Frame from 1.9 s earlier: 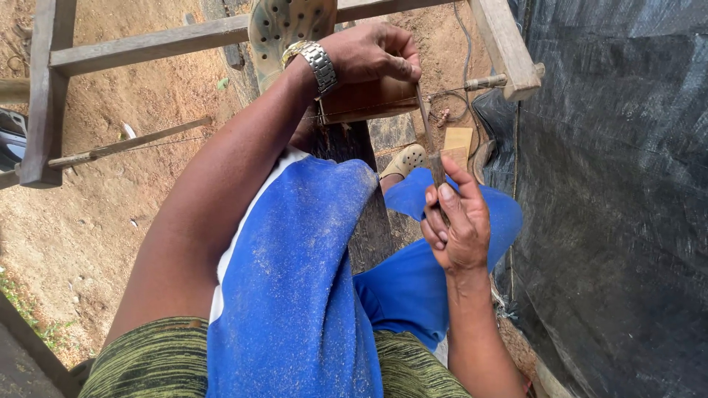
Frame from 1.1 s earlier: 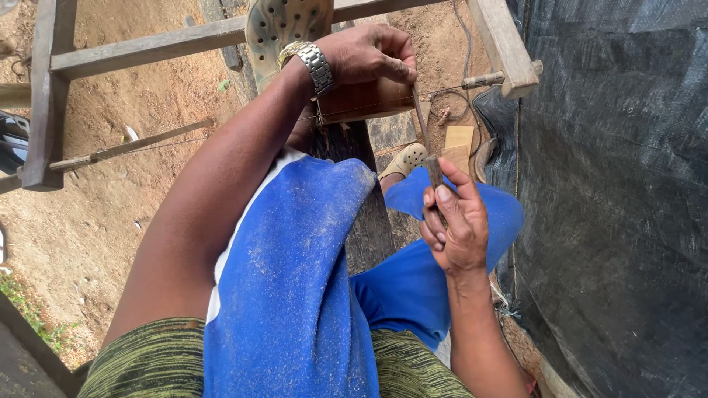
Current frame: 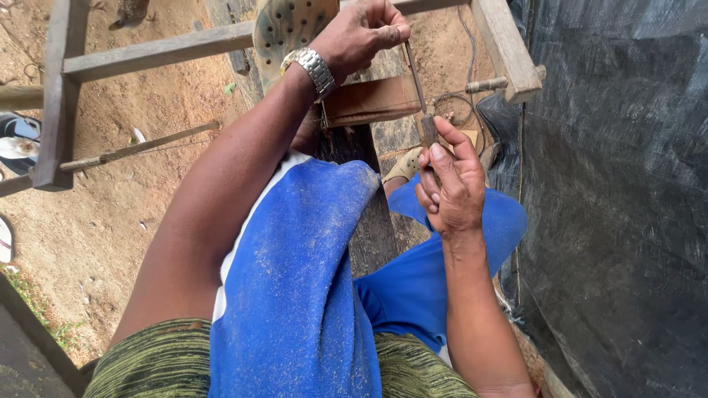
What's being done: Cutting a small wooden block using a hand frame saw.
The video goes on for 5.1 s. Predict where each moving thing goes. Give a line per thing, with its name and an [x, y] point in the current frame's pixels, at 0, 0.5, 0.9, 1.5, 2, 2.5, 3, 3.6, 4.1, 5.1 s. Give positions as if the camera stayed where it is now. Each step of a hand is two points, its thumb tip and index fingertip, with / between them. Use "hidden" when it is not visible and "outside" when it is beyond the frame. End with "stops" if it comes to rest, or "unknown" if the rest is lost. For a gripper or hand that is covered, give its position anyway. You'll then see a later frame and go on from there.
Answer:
metal file with wooden handle: [425, 112] [431, 153] [429, 114] [430, 118] [427, 155] [424, 130] [422, 116] [426, 141] [429, 153] [429, 143]
left hand: [409, 35]/[400, 41] [414, 76]/[409, 75] [412, 33]/[404, 41] [416, 44]/[406, 49] [411, 77]/[405, 74] [406, 46]/[398, 48] [407, 42]/[398, 48] [410, 65]/[404, 66] [411, 73]/[407, 71] [411, 66]/[406, 65]
right hand: [438, 151]/[439, 122] [443, 188]/[443, 161] [441, 154]/[443, 126] [442, 158]/[444, 129] [439, 190]/[440, 162] [436, 168]/[436, 138] [434, 154]/[435, 128] [437, 179]/[438, 151] [442, 190]/[441, 161] [441, 178]/[442, 151]

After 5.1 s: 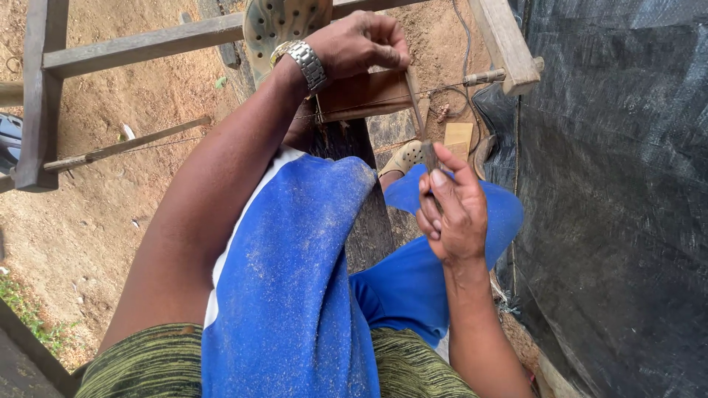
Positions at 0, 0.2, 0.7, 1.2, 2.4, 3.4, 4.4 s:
metal file with wooden handle: [425, 139] [419, 109] [426, 150] [428, 133] [425, 125] [423, 116] [425, 151]
left hand: [406, 60]/[401, 60] [402, 32]/[395, 37] [406, 74]/[401, 71] [407, 52]/[398, 52] [408, 50]/[400, 50] [404, 35]/[396, 37] [407, 70]/[401, 68]
right hand: [438, 175]/[438, 147] [436, 148]/[435, 120] [440, 188]/[439, 159] [442, 174]/[442, 146] [438, 164]/[439, 136] [437, 155]/[438, 126] [441, 188]/[439, 160]

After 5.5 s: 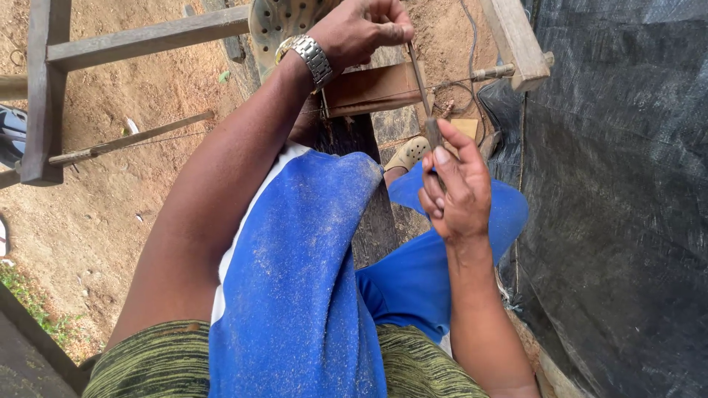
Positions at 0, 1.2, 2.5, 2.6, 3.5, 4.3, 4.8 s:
metal file with wooden handle: [429, 115] [431, 151] [429, 127] [427, 144] [425, 158] [426, 156] [425, 121]
left hand: [412, 39]/[405, 43] [412, 66]/[405, 62] [409, 41]/[402, 43] [408, 57]/[403, 55] [409, 74]/[404, 72] [407, 74]/[403, 71] [401, 34]/[393, 37]
right hand: [441, 157]/[442, 127] [445, 187]/[444, 158] [442, 167]/[442, 137] [440, 184]/[441, 153] [438, 193]/[438, 165] [440, 191]/[439, 163] [439, 160]/[438, 129]

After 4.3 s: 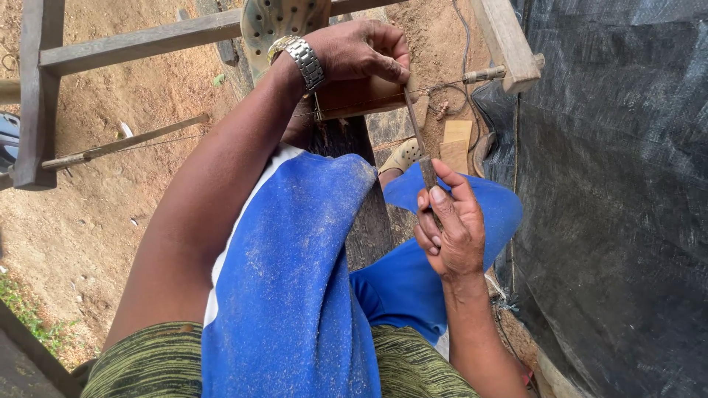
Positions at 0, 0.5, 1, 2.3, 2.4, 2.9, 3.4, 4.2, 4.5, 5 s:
metal file with wooden handle: [424, 156] [422, 121] [419, 110] [421, 151] [421, 137] [420, 152] [417, 108] [416, 116] [422, 158] [414, 116]
left hand: [404, 74]/[401, 71] [398, 35]/[390, 37] [401, 35]/[395, 41] [403, 71]/[398, 69] [403, 57]/[398, 58] [400, 67]/[396, 66] [399, 29]/[390, 35] [396, 38]/[388, 41] [403, 75]/[399, 71] [395, 34]/[388, 38]
right hand: [438, 190]/[436, 163] [437, 159]/[436, 129] [433, 154]/[434, 125] [437, 187]/[435, 159] [436, 173]/[434, 145] [436, 187]/[433, 159] [432, 151]/[431, 122] [430, 156]/[430, 128] [435, 191]/[434, 163] [429, 153]/[428, 125]

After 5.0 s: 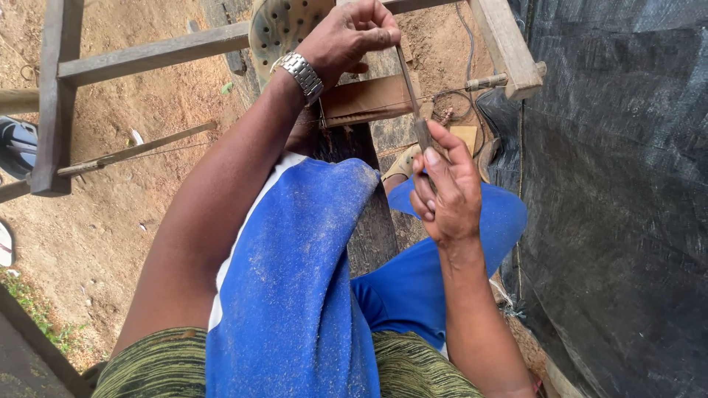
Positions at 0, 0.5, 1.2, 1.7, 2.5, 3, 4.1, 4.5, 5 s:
metal file with wooden handle: [417, 116] [418, 127] [422, 135] [422, 146] [425, 153] [421, 115] [418, 153] [414, 117] [416, 132]
left hand: [398, 34]/[390, 37] [402, 47]/[397, 48] [406, 52]/[401, 53] [403, 61]/[397, 60] [405, 67]/[399, 64] [399, 27]/[391, 32] [398, 72]/[394, 70] [397, 29]/[389, 31] [400, 55]/[395, 56]
right hand: [431, 154]/[431, 125] [430, 164]/[431, 136] [436, 171]/[436, 142] [436, 183]/[436, 155] [438, 185]/[437, 156] [436, 154]/[434, 124] [429, 189]/[429, 160] [426, 156]/[428, 127] [426, 170]/[428, 142]

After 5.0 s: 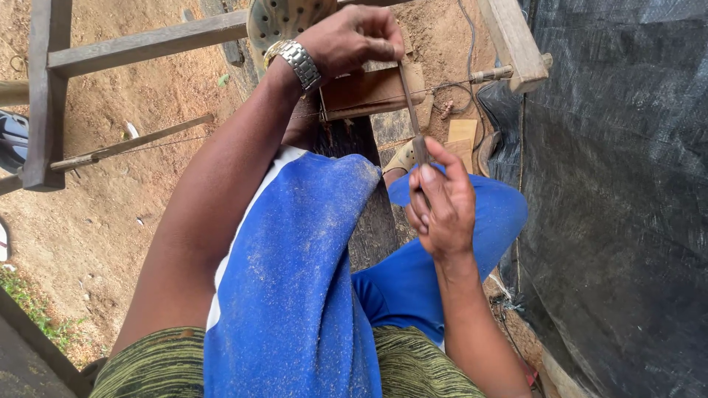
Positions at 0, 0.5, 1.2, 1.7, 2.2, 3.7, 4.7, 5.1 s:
metal file with wooden handle: [417, 133] [421, 159] [420, 147] [412, 107] [420, 148] [419, 145] [413, 106] [420, 154]
left hand: [401, 55]/[396, 56] [402, 72]/[398, 70] [403, 61]/[399, 61] [396, 25]/[389, 31] [403, 66]/[399, 66] [402, 64]/[397, 64] [394, 20]/[387, 28] [401, 68]/[397, 67]
right hand: [428, 171]/[430, 143] [432, 192]/[433, 163] [432, 187]/[434, 158] [425, 146]/[427, 117] [432, 184]/[433, 156] [432, 182]/[433, 154] [427, 145]/[428, 116] [433, 188]/[433, 159]

